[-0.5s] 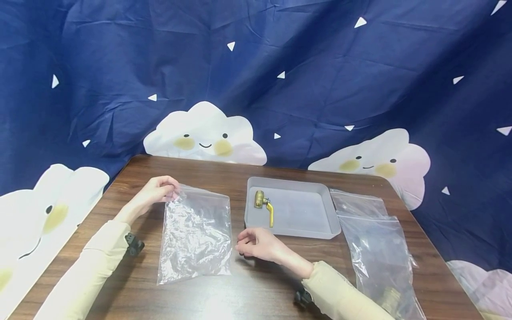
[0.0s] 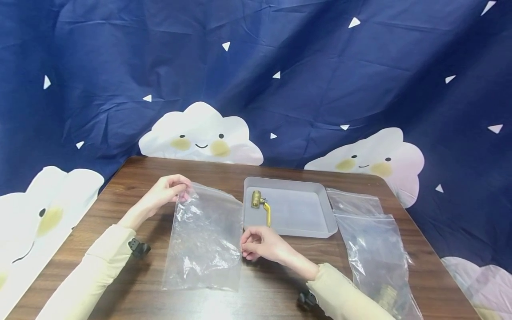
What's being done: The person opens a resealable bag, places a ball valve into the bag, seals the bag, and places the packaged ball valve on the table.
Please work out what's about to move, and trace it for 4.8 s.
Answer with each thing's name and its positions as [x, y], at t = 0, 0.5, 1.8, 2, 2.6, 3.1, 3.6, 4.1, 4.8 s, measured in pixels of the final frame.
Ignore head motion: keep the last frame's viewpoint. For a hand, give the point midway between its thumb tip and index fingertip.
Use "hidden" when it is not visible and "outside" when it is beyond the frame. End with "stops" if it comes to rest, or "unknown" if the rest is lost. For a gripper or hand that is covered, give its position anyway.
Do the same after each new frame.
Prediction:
clear resealable plastic bag: [206, 240] [222, 243] [248, 258] [246, 257] [249, 258] stops
left hand: [195, 186] [211, 186] [235, 202] [234, 202] [236, 204] [240, 206] [245, 205] [245, 210] [248, 215]
right hand: [247, 247] [262, 250] [290, 241] [292, 237] [291, 223] [291, 223] [289, 221] [286, 219] [281, 227]

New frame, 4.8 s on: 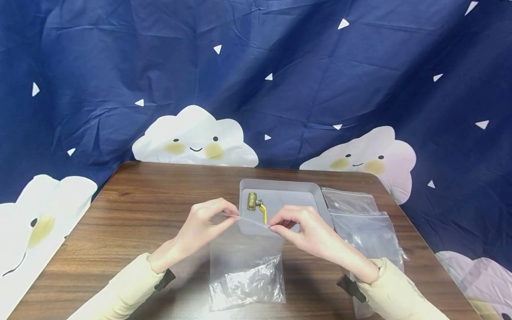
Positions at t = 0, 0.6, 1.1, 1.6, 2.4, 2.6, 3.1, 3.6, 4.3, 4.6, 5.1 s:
clear resealable plastic bag: [246, 262] [242, 263] [242, 263] [244, 263] [237, 266] [236, 266] [241, 266] [236, 272] [236, 274] [236, 276] [242, 275]
left hand: [244, 217] [247, 218] [248, 219] [248, 219] [256, 224] [259, 227] [255, 225] [263, 228] [264, 232] [265, 235] [258, 228]

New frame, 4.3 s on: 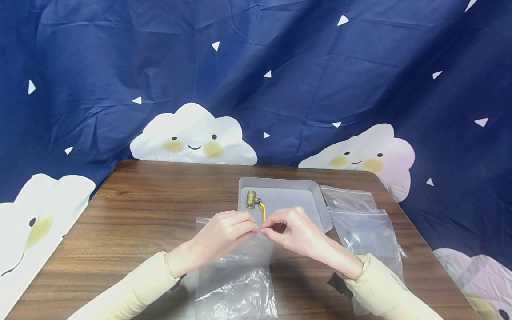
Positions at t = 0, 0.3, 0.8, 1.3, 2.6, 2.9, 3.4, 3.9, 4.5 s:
clear resealable plastic bag: [235, 272] [235, 274] [241, 274] [244, 273] [252, 262] [252, 263] [251, 260] [254, 260] [255, 257]
left hand: [263, 231] [264, 234] [257, 227] [261, 229] [257, 215] [258, 219] [254, 215] [257, 218] [251, 217]
right hand: [268, 230] [270, 229] [273, 228] [271, 226] [269, 218] stops

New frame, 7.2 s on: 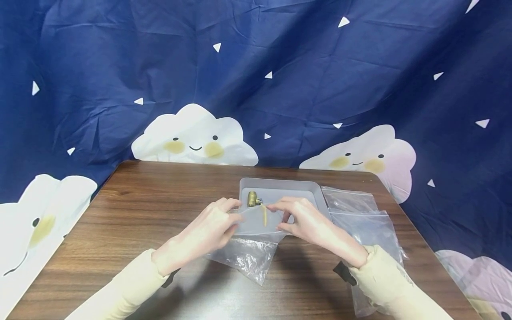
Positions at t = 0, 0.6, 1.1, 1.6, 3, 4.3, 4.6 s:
brass ball valve with yellow handle: [257, 202] [257, 202] [257, 202] [257, 202] [255, 202] [264, 193] [267, 186]
right hand: [278, 217] [276, 218] [276, 207] [275, 194] [268, 203] [274, 193] [278, 185]

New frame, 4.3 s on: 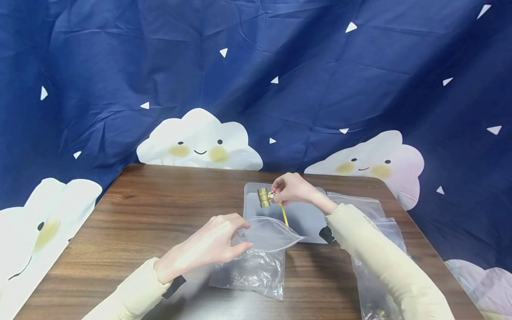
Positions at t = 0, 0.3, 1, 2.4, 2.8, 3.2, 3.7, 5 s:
brass ball valve with yellow handle: [270, 199] [274, 192] [269, 189] [259, 229] [258, 235] [256, 243] [253, 251] [259, 254]
right hand: [279, 198] [283, 191] [281, 191] [272, 224] [272, 229] [267, 236] [268, 240] [291, 240]

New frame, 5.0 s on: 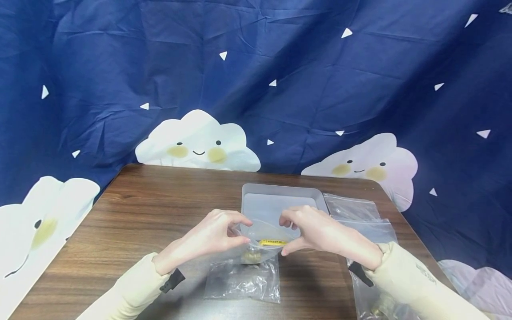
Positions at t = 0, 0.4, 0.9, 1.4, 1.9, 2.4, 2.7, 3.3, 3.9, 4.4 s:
clear resealable plastic bag: [248, 262] [248, 262] [248, 258] [248, 251] [251, 243] [251, 236] [251, 232] [251, 235] stops
brass ball valve with yellow handle: [257, 252] [257, 252] [256, 255] [255, 266] [256, 264] [256, 257] stops
left hand: [256, 232] [253, 232] [238, 215] [229, 208] [227, 201] [226, 198] [226, 196] [234, 197] [241, 198] [246, 201]
right hand: [288, 239] [301, 236] [298, 223] [299, 212] [303, 206] [304, 204] [303, 200] [297, 201] [289, 204] [285, 205]

